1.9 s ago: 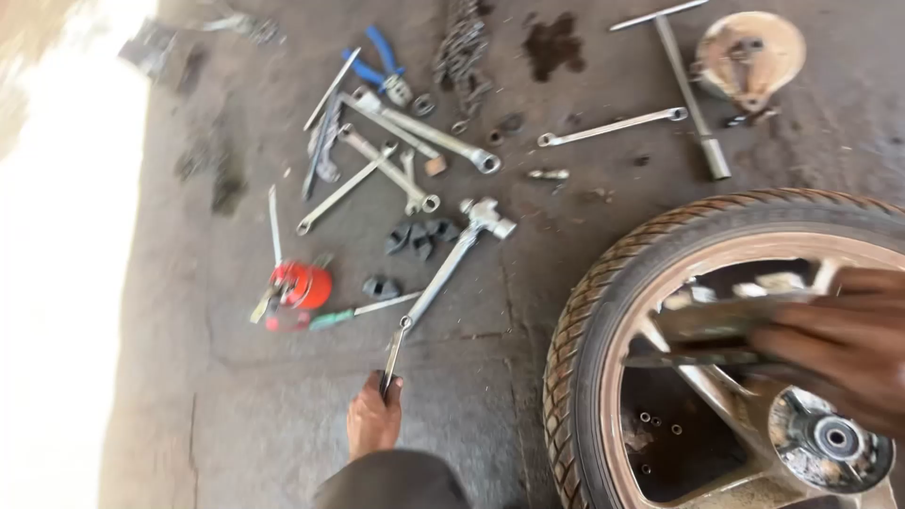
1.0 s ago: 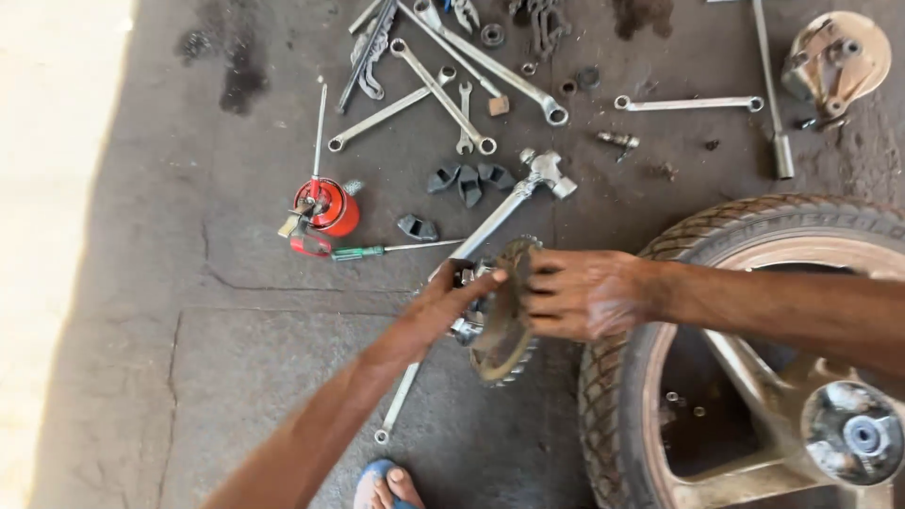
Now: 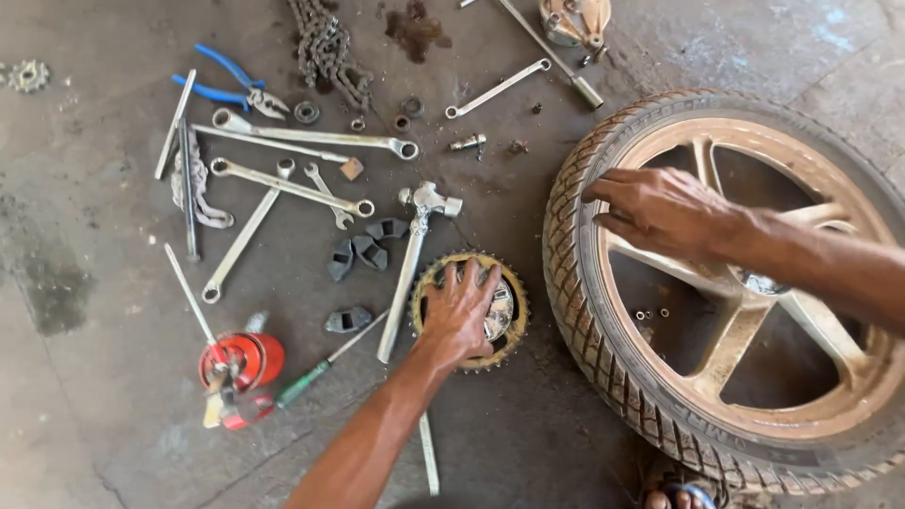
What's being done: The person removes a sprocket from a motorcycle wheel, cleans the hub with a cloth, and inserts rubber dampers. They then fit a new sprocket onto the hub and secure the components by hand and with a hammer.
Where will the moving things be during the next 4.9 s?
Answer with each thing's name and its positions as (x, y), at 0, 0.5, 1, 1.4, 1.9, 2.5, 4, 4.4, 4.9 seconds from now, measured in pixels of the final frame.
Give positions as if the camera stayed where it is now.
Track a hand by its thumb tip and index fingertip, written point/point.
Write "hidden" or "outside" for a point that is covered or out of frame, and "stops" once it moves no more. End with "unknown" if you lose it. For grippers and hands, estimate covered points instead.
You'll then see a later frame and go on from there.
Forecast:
gold toothed sprocket: (470, 311) (437, 398) (400, 436) (444, 445) (477, 415) (479, 384) (495, 371) (503, 360) (499, 333)
round metal sprocket carrier hub: (474, 308) (426, 385) (406, 420) (448, 423) (468, 388) (483, 378) (496, 361) (502, 353) (496, 319)
steel ball-peen hammer: (412, 262) (436, 239) (551, 250) (619, 317) (665, 387) (689, 440) (682, 428) (696, 432) (681, 414)
left hand: (490, 358)/(497, 263) (472, 418)/(396, 334) (442, 465)/(401, 357) (481, 467)/(447, 357) (513, 423)/(448, 337) (484, 453)/(513, 343) (536, 401)/(480, 312) (503, 409)/(529, 313) (523, 368)/(486, 269)
right hand: (597, 228)/(591, 200) (416, 245)/(445, 249) (530, 243)/(533, 254) (566, 335)/(577, 314) (609, 354)/(641, 384) (627, 421)/(638, 420) (627, 407)/(641, 414) (638, 405)/(637, 395) (623, 397)/(632, 376)

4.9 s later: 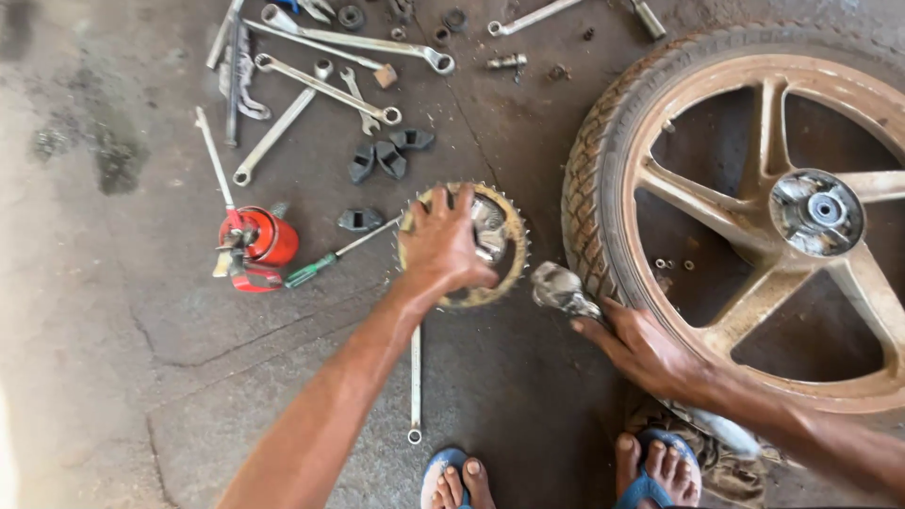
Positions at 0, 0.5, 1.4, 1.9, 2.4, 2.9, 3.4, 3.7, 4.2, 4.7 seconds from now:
gold toothed sprocket: (462, 246) (465, 265) (499, 306) (480, 328) (473, 355) (472, 354) (476, 343) (485, 358) stops
round metal sprocket carrier hub: (467, 238) (470, 260) (500, 315) (488, 326) (487, 351) (484, 352) (475, 352) (424, 325) (461, 337) (517, 352)
steel ball-peen hammer: (636, 353) (639, 361) (635, 316) (602, 298) (595, 314) (581, 310) (614, 312) (589, 291) (478, 212) (478, 212)
left hand: (486, 287)/(464, 187) (493, 314)/(470, 214) (488, 367)/(530, 278) (481, 384)/(525, 303) (471, 401)/(531, 332) (473, 380)/(529, 343) (459, 410)/(489, 324) (364, 305)/(423, 285) (389, 306)/(463, 296) (457, 333)/(522, 330)
right hand: (578, 327)/(596, 312) (588, 326)/(594, 318) (581, 274)/(600, 311) (563, 275)/(583, 286) (534, 284)/(568, 297) (549, 301)/(535, 277) (560, 287)/(588, 308) (549, 273)/(563, 283) (504, 325)/(499, 253) (516, 420)/(514, 279)

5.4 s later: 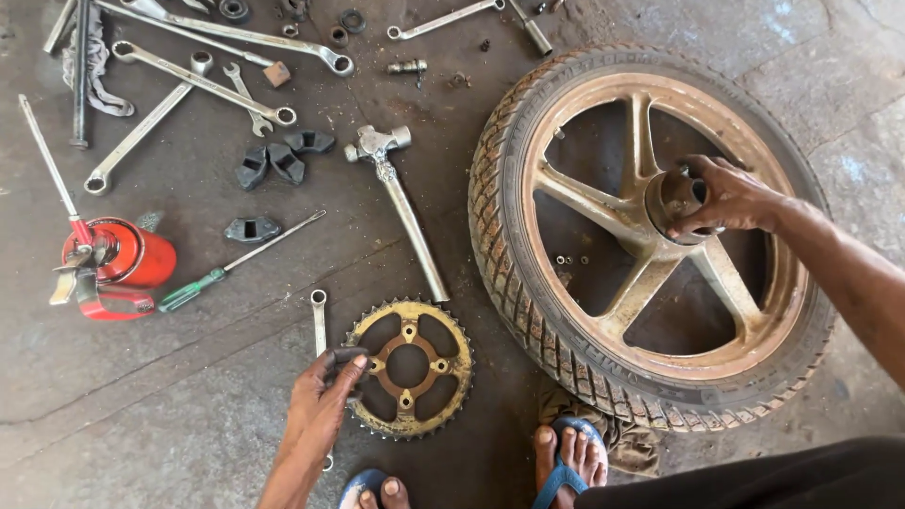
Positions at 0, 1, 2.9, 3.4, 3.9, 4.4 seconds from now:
silver double-ended ring spanner: (321, 346) (321, 346) (321, 346) (287, 335) (271, 351) (271, 351)
left hand: (362, 363)/(366, 360) (356, 389)/(339, 382) (350, 357)/(327, 344) (296, 363)/(279, 362) (265, 320)/(230, 300) (174, 156)/(141, 124)
right hand: (671, 239)/(679, 161) (444, 337)/(445, 293) (492, 273)/(484, 274) (501, 282)/(493, 274) (498, 278)/(492, 264) (512, 262)/(510, 235)

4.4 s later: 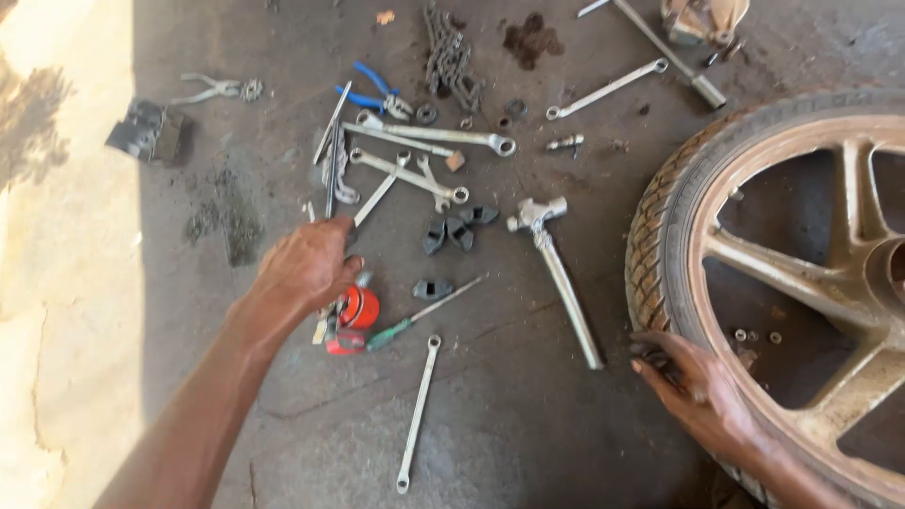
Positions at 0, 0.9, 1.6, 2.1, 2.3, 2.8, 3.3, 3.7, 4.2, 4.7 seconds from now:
black rubber damper: (460, 233) (473, 239) (704, 302) (680, 315) (693, 319) (607, 384) (594, 364) (591, 370) (610, 339) hidden
black rubber damper: (481, 216) (495, 217) (475, 228) (475, 228) (475, 228) (475, 228) (475, 228) (481, 223) (517, 283) hidden
left hand: (357, 267)/(341, 246) (498, 234)/(488, 231) (713, 306)/(718, 304) (683, 303)/(677, 312) (707, 319)/(690, 317) (477, 269)/(447, 250) (456, 234)/(423, 216) (496, 241)/(472, 223) (522, 276)/(518, 273) (685, 360)/(662, 273)
right hand: (641, 369)/(641, 338) (647, 349)/(666, 321) (723, 311)/(699, 294) (690, 329)/(681, 328) (717, 316)/(692, 323) (625, 384)/(638, 351) (604, 364)/(609, 345) (604, 356)/(625, 338) (629, 326)/(610, 328) (675, 316)/(641, 320)

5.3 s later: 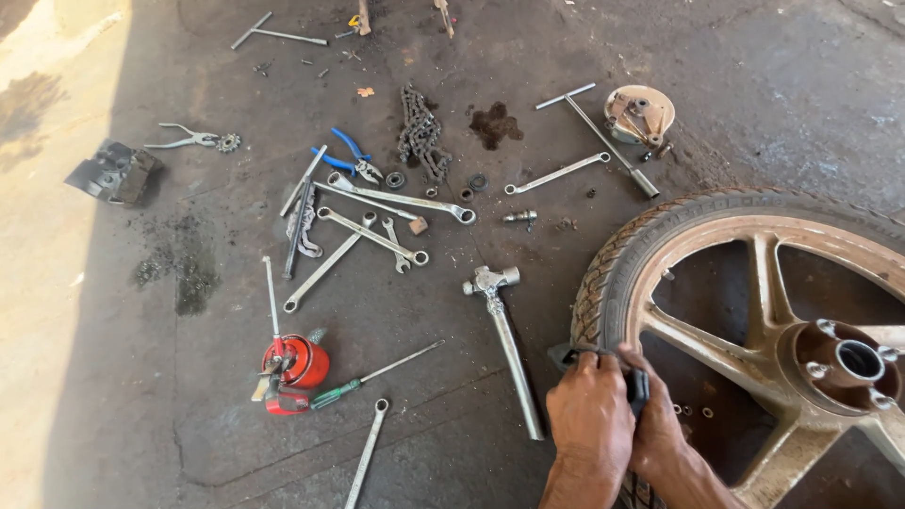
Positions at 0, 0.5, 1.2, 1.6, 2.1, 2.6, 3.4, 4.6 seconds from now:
round metal sprocket carrier hub: (840, 366) (840, 366) (840, 366) (794, 344) (797, 347) (631, 331) (486, 403) (486, 403)
small round ball bearing: (394, 180) (394, 180) (394, 180) (394, 180) (394, 180) (394, 180) (394, 180) (446, 337)
left hand: (619, 392)/(608, 367) (551, 347)/(537, 321) (538, 338)/(523, 323) (529, 304)/(510, 289) (244, 210)/(224, 189) (234, 315)/(232, 294) (397, 176)/(382, 161) (462, 363)/(445, 320)
right hand: (632, 358)/(606, 365) (709, 286)/(684, 288) (673, 422)/(675, 404) (788, 361)/(865, 331) (787, 376)/(823, 312) (639, 389)/(635, 300) (558, 263)/(570, 218) (567, 277)/(567, 254)

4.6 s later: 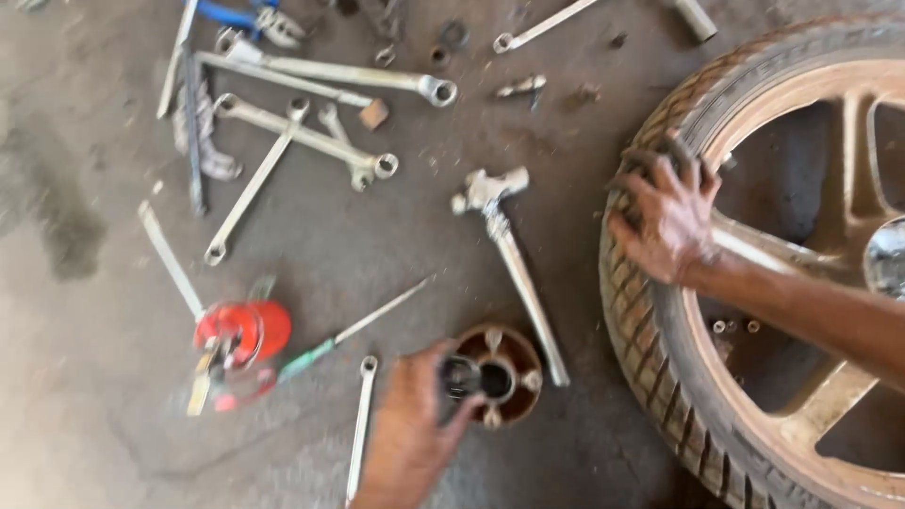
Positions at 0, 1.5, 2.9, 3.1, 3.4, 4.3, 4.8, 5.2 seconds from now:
round metal sprocket carrier hub: (492, 376) (492, 376) (492, 376) (492, 376) (492, 376) (474, 373) (702, 304) outside
steel ball-peen hammer: (515, 269) (582, 325) (602, 496) (612, 487) (730, 508) outside stops
small round ball bearing: (458, 376) (465, 465) (465, 465) (465, 465) (465, 465) hidden hidden hidden
left hand: (482, 397)/(447, 337) outside/(390, 504) (421, 494)/(400, 468) (428, 494)/(397, 465) (426, 495)/(403, 470) (387, 504)/(357, 487) outside/(376, 491) (447, 495)/(421, 469)
right hand: (610, 228)/(608, 191) (519, 339)/(568, 338) outside/(551, 477) (522, 501)/(551, 471) (608, 480)/(637, 447) outside/(434, 417) outside/(781, 338) outside

